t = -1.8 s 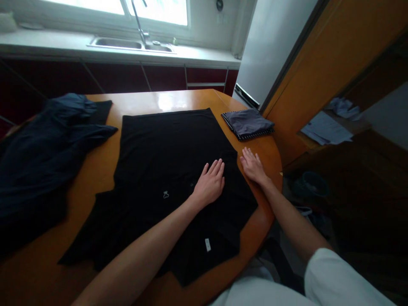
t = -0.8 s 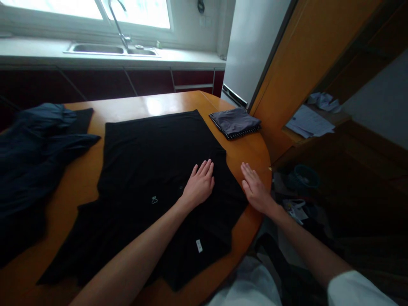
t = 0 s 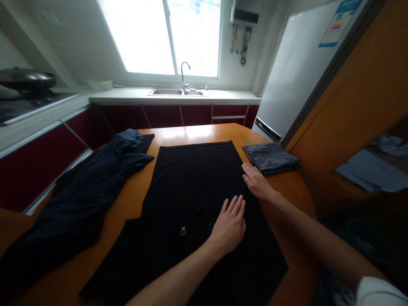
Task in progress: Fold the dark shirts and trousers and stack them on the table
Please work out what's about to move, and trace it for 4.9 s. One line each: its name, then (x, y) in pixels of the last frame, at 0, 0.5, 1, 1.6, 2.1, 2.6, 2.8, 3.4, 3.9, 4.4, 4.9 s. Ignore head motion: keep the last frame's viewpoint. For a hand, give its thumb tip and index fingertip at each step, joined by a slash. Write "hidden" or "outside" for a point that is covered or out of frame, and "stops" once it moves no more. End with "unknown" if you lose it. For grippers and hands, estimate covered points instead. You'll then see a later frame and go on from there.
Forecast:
black polo shirt: (198, 212) (198, 212) (198, 212) (198, 212) (198, 212) (198, 212) (198, 212) (211, 209) (212, 215) (212, 209) (211, 209)
left hand: (245, 220)/(247, 202) (247, 221)/(247, 201) (248, 221)/(247, 202) (248, 222)/(247, 203) (245, 226)/(246, 208) (169, 225)/(173, 205) (115, 247)/(118, 228) (112, 265)/(96, 267) (124, 251)/(114, 260) (154, 210)/(155, 204) (154, 219)/(156, 208)
right hand: (242, 177)/(239, 166) (221, 152)/(224, 146) (233, 143)/(233, 140) (242, 182)/(238, 174) (259, 171)/(254, 168) (261, 174)/(255, 171) (258, 176)/(252, 173) (255, 179)/(250, 177) (255, 180)/(249, 177) (255, 180)/(249, 177) (224, 207)/(217, 207)

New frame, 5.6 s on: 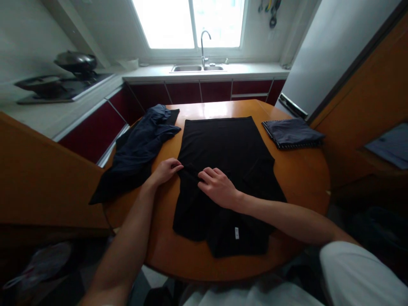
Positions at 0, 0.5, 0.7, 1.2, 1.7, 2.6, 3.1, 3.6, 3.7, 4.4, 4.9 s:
left hand: (184, 167)/(182, 169) (174, 159)/(176, 158) (184, 162)/(187, 162) (200, 177)/(205, 168) (196, 194)/(200, 181) (198, 178)/(193, 167) (204, 181)/(199, 168) (193, 171)/(190, 161) (184, 168)/(183, 158) (175, 179)/(178, 169) (199, 176)/(201, 167)
right hand: (203, 187)/(202, 190) (210, 184)/(206, 184) (205, 193)/(201, 191) (265, 136)/(259, 136) (265, 151)/(261, 149) (269, 152)/(265, 150) (280, 147)/(276, 143) (287, 147)/(283, 144) (284, 148)/(281, 145) (283, 159)/(279, 157) (281, 160)/(276, 159)

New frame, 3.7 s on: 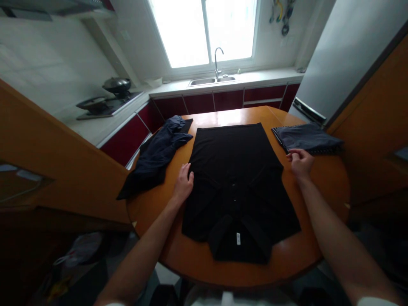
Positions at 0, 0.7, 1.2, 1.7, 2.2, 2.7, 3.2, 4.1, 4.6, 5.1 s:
left hand: (192, 171)/(192, 163) (184, 181)/(187, 173) (206, 179)/(208, 171) (201, 178)/(205, 171) (208, 193)/(214, 184) (208, 232)/(219, 217) (209, 259)/(227, 234) (214, 227)/(219, 220) (215, 211)/(217, 207) (243, 232)/(244, 212)
right hand: (293, 154)/(289, 151) (292, 165)/(288, 163) (290, 167)/(284, 165) (291, 167)/(286, 165) (285, 171)/(281, 167) (266, 211)/(254, 201) (264, 262)/(254, 233) (263, 224)/(258, 216) (260, 210)/(258, 203) (259, 209)/(259, 203)

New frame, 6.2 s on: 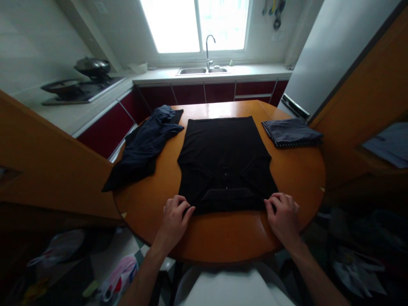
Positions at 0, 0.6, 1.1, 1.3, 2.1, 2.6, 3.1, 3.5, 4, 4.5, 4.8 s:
left hand: (193, 207)/(191, 212) (229, 211)/(229, 192) (211, 210)/(202, 191) (205, 214)/(192, 195) (177, 216)/(179, 204) (178, 213)/(180, 207) (210, 194)/(211, 190) (221, 204)/(224, 190) (226, 212)/(228, 192) stops
right hand: (266, 200)/(267, 205) (235, 208)/(231, 191) (247, 207)/(252, 186) (254, 206)/(263, 187) (289, 206)/(290, 190) (274, 206)/(276, 207) (275, 208)/(274, 208) (271, 206)/(269, 199) (247, 212)/(244, 193) (239, 207)/(232, 190) (239, 207)/(232, 191)

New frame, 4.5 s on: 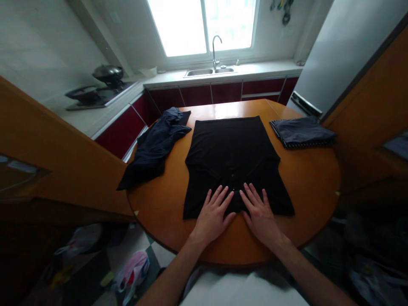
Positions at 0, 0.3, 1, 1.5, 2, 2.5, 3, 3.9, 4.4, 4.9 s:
black polo shirt: (233, 163) (233, 163) (233, 163) (233, 163) (233, 163) (233, 163) (233, 163) (231, 157) (229, 150) (229, 147)
left hand: (233, 213)/(235, 193) (234, 213)/(236, 193) (231, 211)/(235, 193) (201, 212)/(224, 194) (187, 212)/(202, 202) (190, 214)/(200, 209) (190, 211)/(198, 206) (195, 171)/(193, 174) (202, 148)/(200, 151) (200, 144)/(200, 145)
right hand: (247, 209)/(239, 191) (246, 209)/(239, 192) (247, 209)/(239, 192) (269, 209)/(254, 191) (291, 209)/(273, 196) (283, 210)/(269, 205) (284, 210)/(269, 206) (275, 170)/(273, 172) (260, 145)/(260, 149) (256, 137)/(257, 140)

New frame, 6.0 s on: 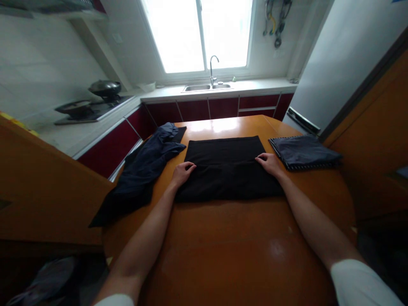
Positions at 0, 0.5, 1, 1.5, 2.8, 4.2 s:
black polo shirt: (227, 168) (226, 168) (227, 168) (227, 165) (227, 173) (227, 202)
left hand: (195, 166)/(195, 167) (194, 165)/(195, 166) (194, 164)/(194, 163) (227, 181)/(229, 169) (175, 201)/(176, 205) (182, 199)/(183, 192)
right hand: (256, 158)/(256, 159) (256, 158)/(256, 159) (257, 156)/(257, 158) (228, 178)/(226, 166) (285, 191)/(284, 194) (274, 190)/(271, 189)

